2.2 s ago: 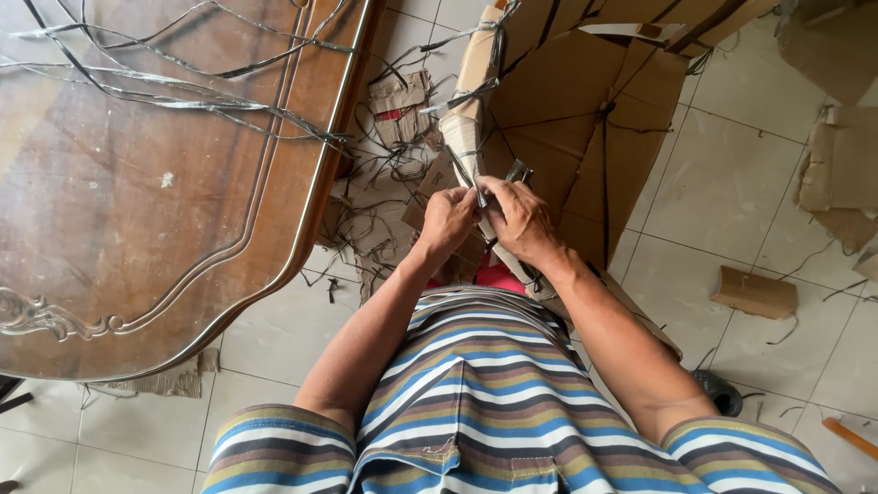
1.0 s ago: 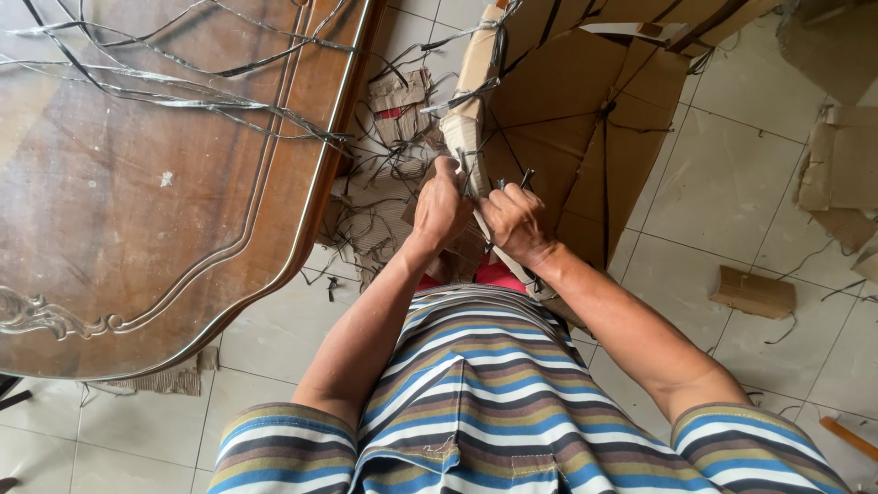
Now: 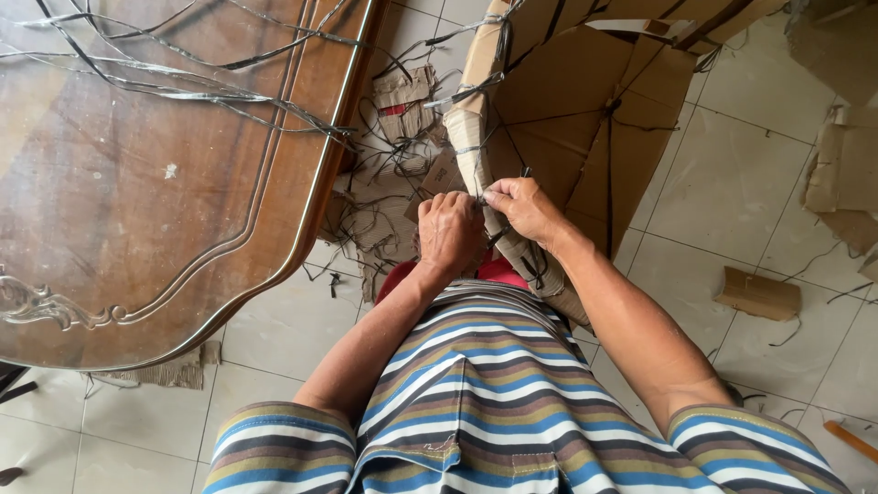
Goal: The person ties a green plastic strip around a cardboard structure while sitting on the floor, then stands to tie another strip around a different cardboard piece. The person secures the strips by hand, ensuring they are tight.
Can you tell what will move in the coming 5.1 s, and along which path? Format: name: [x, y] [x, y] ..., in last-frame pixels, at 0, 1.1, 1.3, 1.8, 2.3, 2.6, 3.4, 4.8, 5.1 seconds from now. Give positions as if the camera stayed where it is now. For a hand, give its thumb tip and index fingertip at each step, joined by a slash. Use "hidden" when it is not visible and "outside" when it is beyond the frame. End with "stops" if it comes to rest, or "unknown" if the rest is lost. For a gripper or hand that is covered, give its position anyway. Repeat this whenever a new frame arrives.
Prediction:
left hand: [480, 215]/[471, 212] [460, 211]/[461, 208] [462, 203]/[461, 204] [470, 219]/[468, 214] [473, 212]/[476, 206] [476, 210]/[477, 208] [471, 211]/[474, 218] [466, 200]/[466, 209] [470, 196]/[472, 199]
right hand: [487, 194]/[480, 199] [514, 209]/[496, 200] [495, 210]/[480, 202] [498, 227]/[483, 209] [487, 222]/[470, 198] [480, 225]/[464, 200] [487, 197]/[459, 178] [484, 240]/[476, 240] [483, 215]/[476, 212]

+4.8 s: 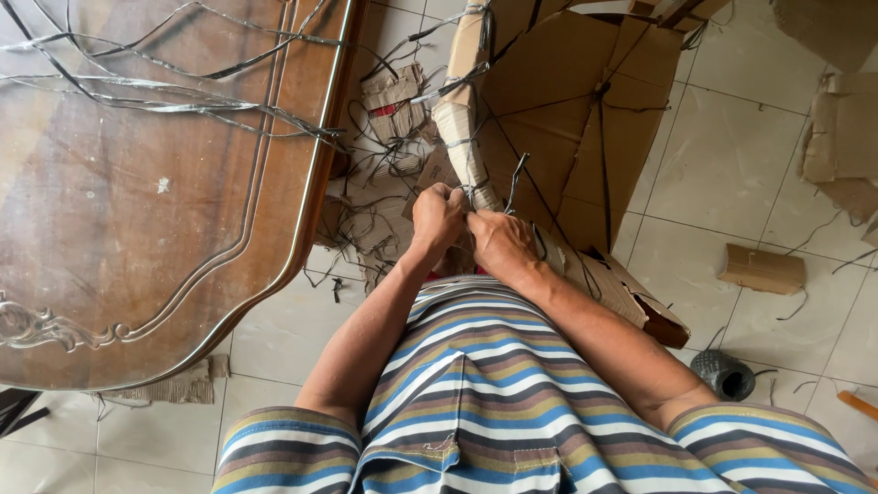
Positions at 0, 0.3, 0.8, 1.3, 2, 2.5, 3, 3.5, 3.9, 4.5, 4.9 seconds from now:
dark green plastic strip: [468, 203] [468, 194] [465, 186] [463, 183] [461, 186] [462, 185] [464, 187] [464, 188] [464, 186] [469, 186] [474, 189]
left hand: [460, 194]/[461, 204] [464, 190]/[467, 193] [461, 189]/[463, 187] [452, 188]/[449, 175] [449, 187]/[451, 180] [451, 186]/[449, 179] [456, 186]/[451, 178] [461, 193]/[456, 184] [460, 194]/[456, 184] [454, 190]/[451, 183] [453, 202]/[451, 194]
right hand: [481, 233]/[473, 233] [478, 208]/[471, 205] [472, 187]/[465, 181] [472, 184]/[472, 178] [470, 192]/[462, 191] [474, 190]/[470, 188] [475, 191]/[465, 185] [467, 194]/[465, 188] [469, 195]/[469, 190] [478, 191]/[477, 187] [496, 181]/[496, 177]

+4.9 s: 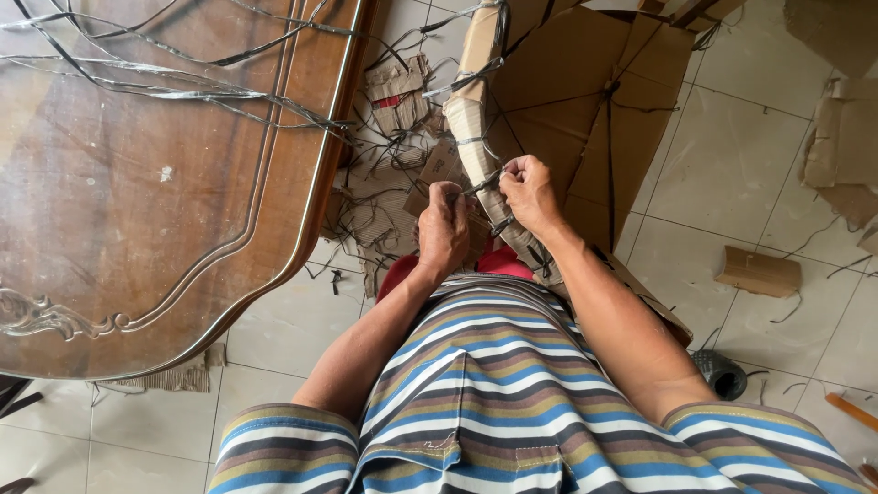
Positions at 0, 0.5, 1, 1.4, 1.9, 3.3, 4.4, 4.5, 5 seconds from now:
dark green plastic strip: [228, 60] [228, 60] [228, 60] [228, 60] [228, 60] [228, 60] [228, 60] [228, 60] outside
left hand: [462, 198]/[460, 190] [457, 201]/[461, 195] [458, 203]/[465, 198] [458, 198]/[466, 200] [460, 202]/[469, 217] [470, 243]/[458, 235] [263, 194]/[261, 188] [268, 203]/[262, 190] [272, 201]/[265, 191]
right hand: [504, 178]/[504, 173] [508, 168]/[509, 155] [489, 178]/[484, 172] [501, 171]/[498, 175] [495, 188]/[496, 191] [514, 155]/[516, 158] [346, 94]/[331, 76] [315, 73]/[288, 53] [276, 7]/[279, 13]

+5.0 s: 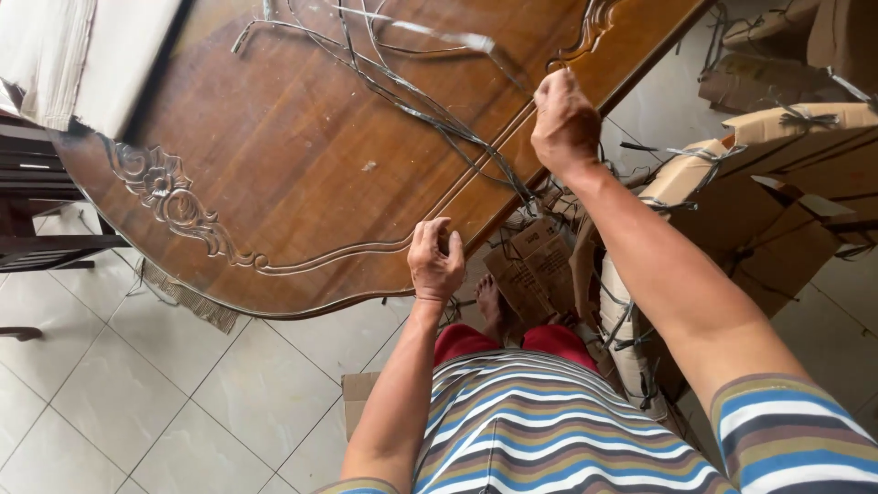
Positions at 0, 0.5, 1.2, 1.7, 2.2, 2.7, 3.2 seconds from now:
dark green plastic strip: [460, 40] [581, 247] [761, 410] outside outside [748, 430] [668, 402]
left hand: [450, 233]/[450, 223] [546, 199]/[562, 228] [619, 275]/[628, 292] [676, 376]/[685, 394] [643, 417]/[655, 423] [595, 410]/[600, 421] [579, 413]/[585, 423]
right hand: [548, 94]/[546, 99] [600, 312]/[593, 309] [828, 463]/[821, 456] outside outside outside/[874, 416] [735, 335]/[718, 315]

